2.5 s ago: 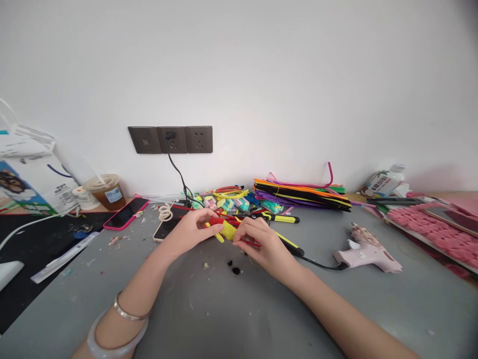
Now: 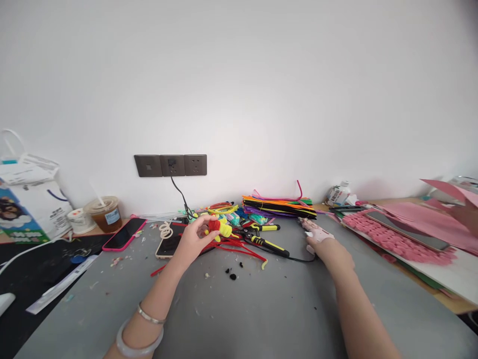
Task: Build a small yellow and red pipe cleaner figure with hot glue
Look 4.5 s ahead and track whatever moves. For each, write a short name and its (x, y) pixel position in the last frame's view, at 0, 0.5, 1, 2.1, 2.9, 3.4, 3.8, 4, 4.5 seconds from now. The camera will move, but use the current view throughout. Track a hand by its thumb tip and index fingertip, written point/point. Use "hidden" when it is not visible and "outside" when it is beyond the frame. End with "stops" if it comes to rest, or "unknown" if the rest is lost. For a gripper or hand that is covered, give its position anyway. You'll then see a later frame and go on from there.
pink hot glue gun: hidden (356, 238) (272, 204) (258, 227) (259, 227) (256, 221) (264, 219) (264, 220) (259, 226)

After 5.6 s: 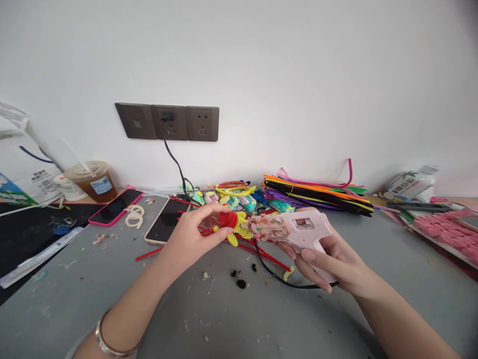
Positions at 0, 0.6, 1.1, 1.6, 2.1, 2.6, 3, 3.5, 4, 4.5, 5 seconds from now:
pink hot glue gun: (301, 230) (302, 229) (305, 229) (306, 228) (306, 229) (306, 230) (307, 228) (311, 228) (307, 232) (299, 234) (332, 215)
right hand: (301, 246)/(285, 228) (302, 247)/(290, 226) (308, 247)/(296, 227) (309, 247)/(295, 224) (308, 248)/(294, 222) (308, 248)/(292, 223) (308, 244)/(297, 226) (312, 245)/(296, 225) (309, 251)/(292, 226) (299, 251)/(288, 228) (333, 230)/(316, 215)

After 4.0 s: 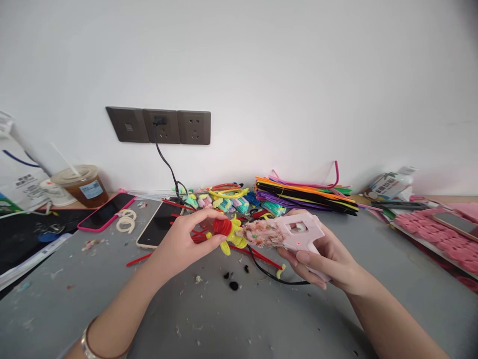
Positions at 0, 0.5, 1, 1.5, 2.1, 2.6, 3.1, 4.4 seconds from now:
yellow and red pipe cleaner figure: (230, 230) (227, 228) (222, 221) (226, 225) (224, 222) (227, 226) (216, 215) (232, 237)
pink hot glue gun: (294, 232) (287, 235) (317, 216) (372, 248) (370, 256) (369, 268) stops
left hand: (223, 232)/(226, 220) (222, 232)/(223, 220) (216, 225)/(216, 213) (220, 230)/(221, 219) (216, 226)/(216, 214) (221, 230)/(223, 216) (210, 217)/(213, 203) (226, 238)/(230, 221)
right hand: (295, 251)/(281, 227) (287, 251)/(277, 229) (317, 230)/(302, 216) (373, 248)/(359, 228) (363, 259)/(357, 248) (369, 277)/(402, 280) (249, 259)/(246, 267) (257, 244)/(255, 254)

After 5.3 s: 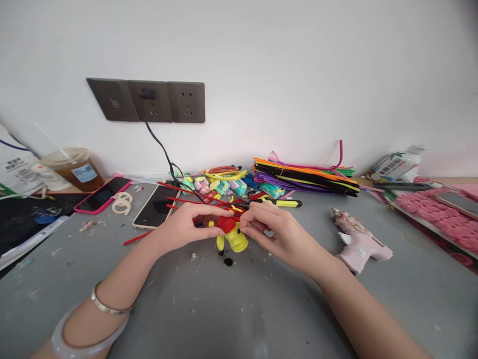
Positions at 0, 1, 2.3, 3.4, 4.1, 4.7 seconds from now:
yellow and red pipe cleaner figure: (232, 232) (232, 231) (218, 196) (213, 190) (217, 193) (217, 194)
small black pipe cleaner piece: (238, 229) (238, 230) (222, 190) (215, 184) (219, 187) (219, 186)
left hand: (225, 232)/(231, 215) (224, 229)/(231, 213) (214, 200)/(211, 189) (209, 195)/(205, 186) (211, 198)/(208, 188) (211, 198)/(208, 188)
right hand: (244, 224)/(243, 232) (250, 218)/(249, 225) (230, 247)/(227, 254) (251, 209)/(252, 213) (232, 234)/(224, 245) (230, 236)/(235, 240)

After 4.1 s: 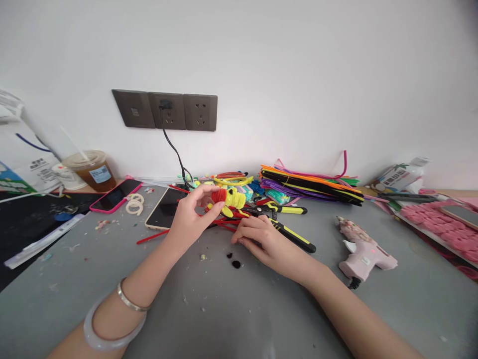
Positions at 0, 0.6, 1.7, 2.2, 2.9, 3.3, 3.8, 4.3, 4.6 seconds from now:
right hand: (241, 237)/(233, 248) (239, 238)/(244, 243) (253, 219)/(252, 216) (257, 219)/(258, 218) (275, 230)/(276, 216) (276, 231)/(278, 217) (266, 214)/(278, 223) (256, 219)/(255, 225) (253, 217)/(254, 218)

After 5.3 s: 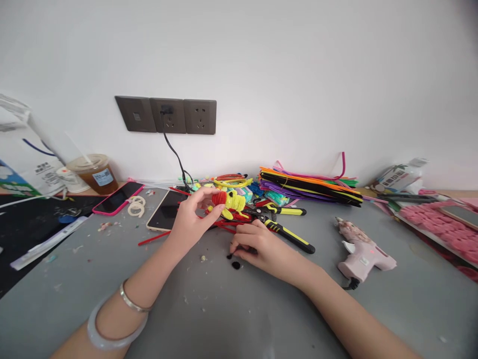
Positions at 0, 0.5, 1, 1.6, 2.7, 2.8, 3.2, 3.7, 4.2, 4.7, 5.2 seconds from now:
yellow and red pipe cleaner figure: (228, 200) (229, 200) (220, 193) (236, 207) (242, 214) (242, 214) (242, 215) (240, 211) (243, 214) stops
small black pipe cleaner piece: (231, 194) (232, 195) (222, 187) (239, 202) (245, 209) (245, 209) (245, 210) (242, 206) hidden hidden hidden
small black pipe cleaner piece: (229, 256) (227, 259) (254, 229) (254, 212) (252, 216) (251, 216) (250, 217) (246, 213) (249, 217) stops
left hand: (223, 205)/(221, 196) (222, 205)/(222, 195) (216, 198)/(212, 190) (231, 213)/(226, 204) (237, 222)/(231, 213) (237, 222)/(231, 213) (236, 224)/(231, 216) (236, 219)/(228, 211) (236, 224)/(231, 215) stops
right hand: (236, 248)/(234, 256) (234, 255)/(234, 262) (256, 231)/(261, 238) (260, 214)/(260, 220) (257, 216)/(257, 226) (257, 216)/(257, 225) (257, 216)/(257, 226) (259, 213)/(261, 221) (257, 216)/(255, 224) (257, 216)/(255, 224) (262, 215)/(259, 223)

